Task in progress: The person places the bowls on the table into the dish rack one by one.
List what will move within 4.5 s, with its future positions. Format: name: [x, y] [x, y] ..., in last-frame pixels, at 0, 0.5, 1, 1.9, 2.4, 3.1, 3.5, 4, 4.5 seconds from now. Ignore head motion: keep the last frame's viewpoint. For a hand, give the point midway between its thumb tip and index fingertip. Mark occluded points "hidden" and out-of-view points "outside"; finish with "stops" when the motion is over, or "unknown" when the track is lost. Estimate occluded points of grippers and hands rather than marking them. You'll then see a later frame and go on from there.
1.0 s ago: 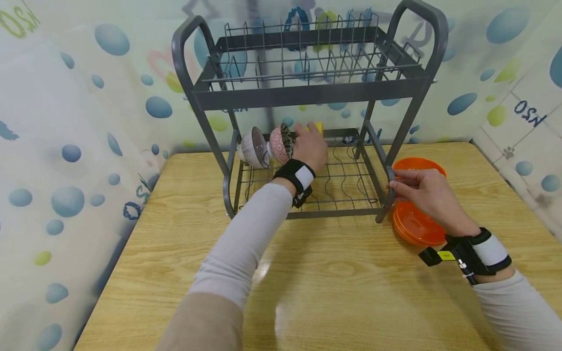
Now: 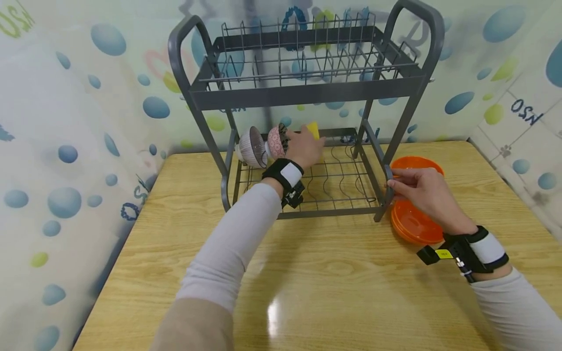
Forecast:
yellow bowl: [313, 133] [314, 144] [309, 144] stops
left hand: [308, 130] [315, 148] [317, 209] [309, 213] stops
right hand: [384, 178] [385, 178] [385, 178] [394, 188] [429, 204] [429, 212] [429, 210] [434, 206] [439, 201]

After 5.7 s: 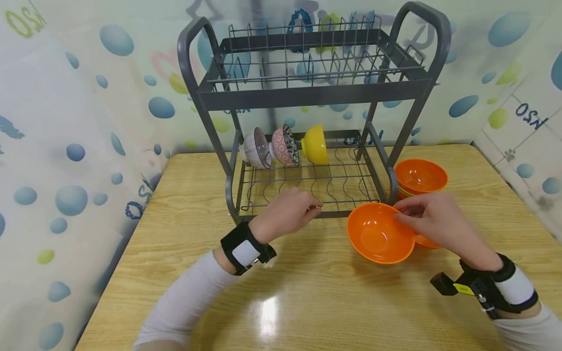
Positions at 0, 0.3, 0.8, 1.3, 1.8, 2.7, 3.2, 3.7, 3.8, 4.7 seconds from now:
orange bowl: [381, 233] [364, 237] [351, 243] [347, 234] [346, 193] [345, 123] [353, 119] [357, 125] stops
left hand: [316, 213] [328, 212] [334, 234] [329, 221] [330, 175] [332, 99] [338, 106] [340, 119] [339, 121] [343, 129]
right hand: [391, 216] [373, 218] [358, 222] [362, 213] [391, 187] [390, 191] stops

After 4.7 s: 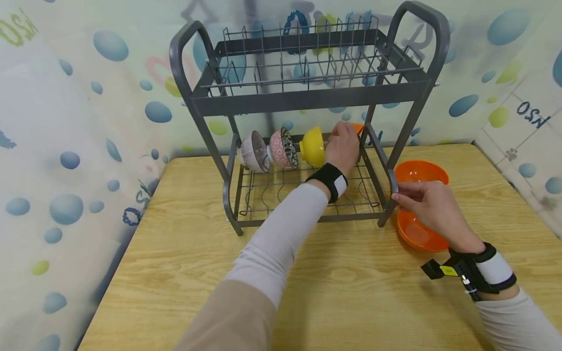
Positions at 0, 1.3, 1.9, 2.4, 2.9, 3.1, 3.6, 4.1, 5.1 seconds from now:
orange bowl: [356, 131] [346, 133] [345, 134] [350, 145] [343, 146] stops
left hand: [341, 130] [341, 146] [343, 148] [345, 151] [323, 197] [318, 213] [297, 219] stops
right hand: [389, 194] [389, 193] [389, 193] [390, 193] [389, 194] [390, 194] [390, 194] [420, 201] [438, 222]

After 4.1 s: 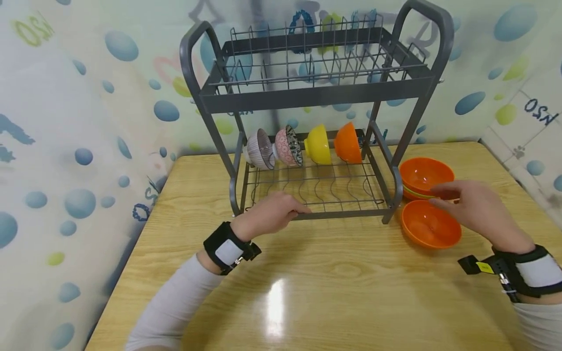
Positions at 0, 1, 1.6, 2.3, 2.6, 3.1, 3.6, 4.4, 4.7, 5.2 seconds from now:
orange bowl: [430, 224] [431, 224] [425, 235] [358, 252] [342, 251] [324, 248] [317, 240] [272, 170] [270, 167] [269, 165]
left hand: [301, 214] [301, 214] [301, 213] [301, 212] [304, 213] [311, 233] [300, 225] [252, 154] [250, 151] [254, 158]
right hand: [424, 198] [443, 220] [431, 225] [366, 234] [350, 232] [333, 230] [331, 223] [398, 186] [392, 188] [391, 189]

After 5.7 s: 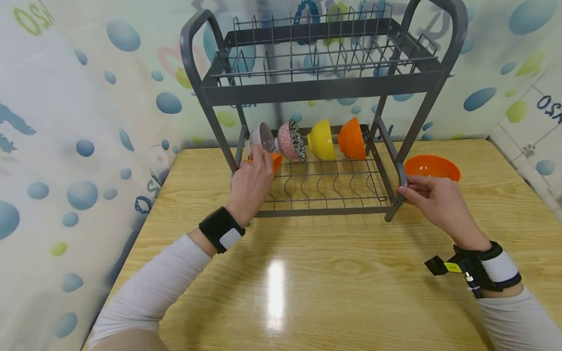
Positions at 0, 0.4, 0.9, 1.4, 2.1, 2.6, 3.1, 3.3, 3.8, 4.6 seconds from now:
orange bowl: [271, 164] [270, 168] [269, 169] [266, 176] [265, 177] [266, 177] [264, 177] [257, 178] stops
left hand: [257, 160] [252, 162] [255, 164] [250, 170] [248, 170] [248, 169] [262, 170] [284, 190] [289, 210] [286, 208]
right hand: [396, 188] [395, 187] [395, 187] [396, 186] [395, 187] [395, 188] [395, 188] [395, 188] [394, 188] [443, 160]

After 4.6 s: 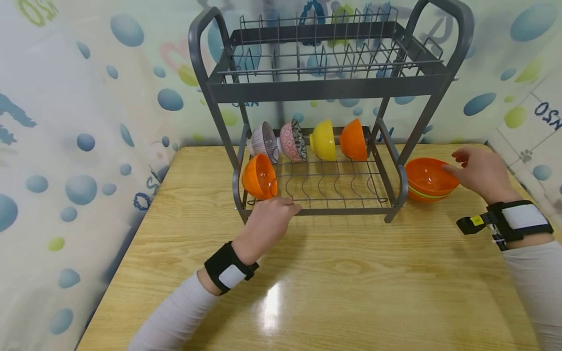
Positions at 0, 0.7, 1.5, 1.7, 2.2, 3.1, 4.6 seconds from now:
orange bowl: [430, 175] [430, 175] [431, 175] [432, 175] [437, 173] [450, 194] [336, 256]
left hand: [288, 208] [287, 208] [288, 209] [288, 209] [288, 209] [289, 209] [319, 238]
right hand: [444, 163] [444, 174] [445, 173] [447, 172] [453, 168] [457, 184] [341, 239]

